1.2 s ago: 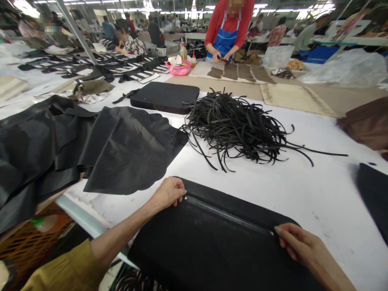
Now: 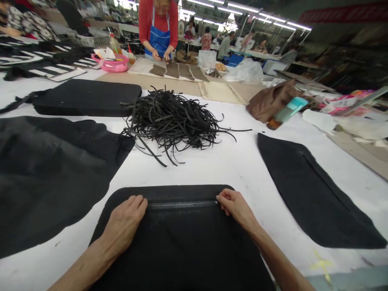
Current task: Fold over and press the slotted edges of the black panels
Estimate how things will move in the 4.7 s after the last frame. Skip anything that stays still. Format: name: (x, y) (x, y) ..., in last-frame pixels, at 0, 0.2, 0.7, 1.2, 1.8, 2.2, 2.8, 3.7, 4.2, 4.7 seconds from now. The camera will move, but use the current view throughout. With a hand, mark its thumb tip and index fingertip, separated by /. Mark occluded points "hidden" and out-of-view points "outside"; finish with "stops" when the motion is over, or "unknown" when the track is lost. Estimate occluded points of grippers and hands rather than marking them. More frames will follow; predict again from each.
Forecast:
black slotted panel: (179, 242) (178, 241) (178, 241) (179, 245) (176, 243) (175, 243) (171, 243) (172, 252) (176, 248) (173, 246)
left hand: (134, 212)/(146, 205) (132, 218)/(158, 199) (139, 216)/(166, 200) (142, 215)/(171, 199) (137, 219)/(162, 198) (130, 220)/(150, 200) (179, 247)/(186, 228) (197, 211)/(204, 205) (199, 211)/(201, 210) (137, 212)/(144, 212)
right hand: (216, 196)/(219, 202) (217, 197)/(219, 203) (217, 197)/(219, 202) (221, 197)/(215, 197) (208, 213)/(187, 198) (221, 209)/(205, 196) (184, 192)/(182, 188) (191, 184)/(191, 187) (211, 210)/(200, 201) (210, 210)/(204, 214)

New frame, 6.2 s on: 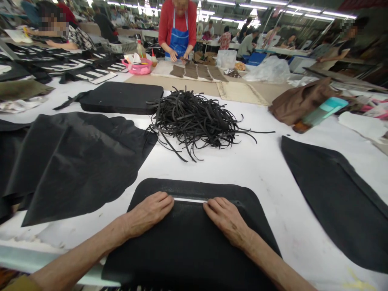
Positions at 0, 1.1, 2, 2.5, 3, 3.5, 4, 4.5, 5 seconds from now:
black slotted panel: (191, 236) (197, 234) (194, 230) (195, 232) (199, 232) (189, 230) (190, 229) stops
left hand: (166, 208)/(176, 207) (140, 204)/(160, 196) (242, 241)/(242, 214) (245, 244)/(242, 216) (192, 210)/(195, 212) (151, 190)/(160, 191) (155, 189)/(157, 190) (166, 194)/(172, 194) (167, 192)/(170, 193)
right hand: (212, 213)/(204, 208) (249, 215)/(234, 204) (239, 188)/(239, 190) (252, 185)/(246, 181) (224, 202)/(217, 201) (188, 197)/(182, 199) (186, 192)/(182, 195) (184, 198)/(180, 200) (184, 188)/(181, 190)

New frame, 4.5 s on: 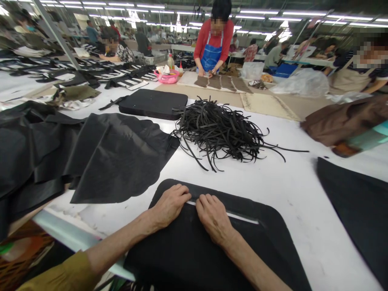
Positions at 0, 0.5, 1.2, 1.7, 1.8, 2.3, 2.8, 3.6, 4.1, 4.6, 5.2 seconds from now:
left hand: (186, 200)/(192, 200) (188, 197)/(190, 199) (187, 194)/(188, 199) (187, 193)/(187, 198) (187, 193)/(187, 198) (185, 192)/(186, 197) (184, 192)/(185, 193) (185, 203)/(201, 199) (167, 202)/(182, 196) (205, 219)/(216, 209) (203, 220)/(213, 208)
right hand: (203, 207)/(199, 208) (205, 196)/(201, 198) (234, 210)/(231, 213) (234, 206)/(234, 213) (235, 206)/(234, 212) (235, 205)/(234, 210) (236, 204)/(234, 210) (237, 206)/(234, 209) (235, 207)/(234, 211) (235, 209)/(232, 211) (259, 219)/(255, 215)

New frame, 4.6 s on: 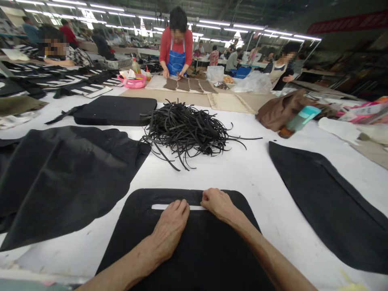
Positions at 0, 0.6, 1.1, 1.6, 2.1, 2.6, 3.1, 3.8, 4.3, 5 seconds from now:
left hand: (179, 220)/(190, 207) (178, 221)/(187, 207) (176, 220)/(185, 211) (182, 219)/(193, 206) (187, 218)/(201, 207) (194, 217)/(203, 204) (200, 215)/(211, 204) (203, 214)/(216, 204) (205, 216)/(216, 204) (121, 226)/(141, 204)
right hand: (207, 202)/(205, 204) (226, 205)/(222, 203) (224, 208)/(222, 206) (224, 204)/(222, 210) (223, 201)/(223, 204) (225, 201)/(222, 205) (224, 203)/(222, 204) (224, 203)/(225, 201) (221, 202)/(221, 206) (221, 200)/(225, 207)

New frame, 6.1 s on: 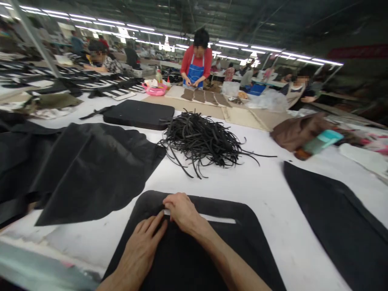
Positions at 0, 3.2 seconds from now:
left hand: (152, 237)/(168, 223) (191, 233)/(196, 219)

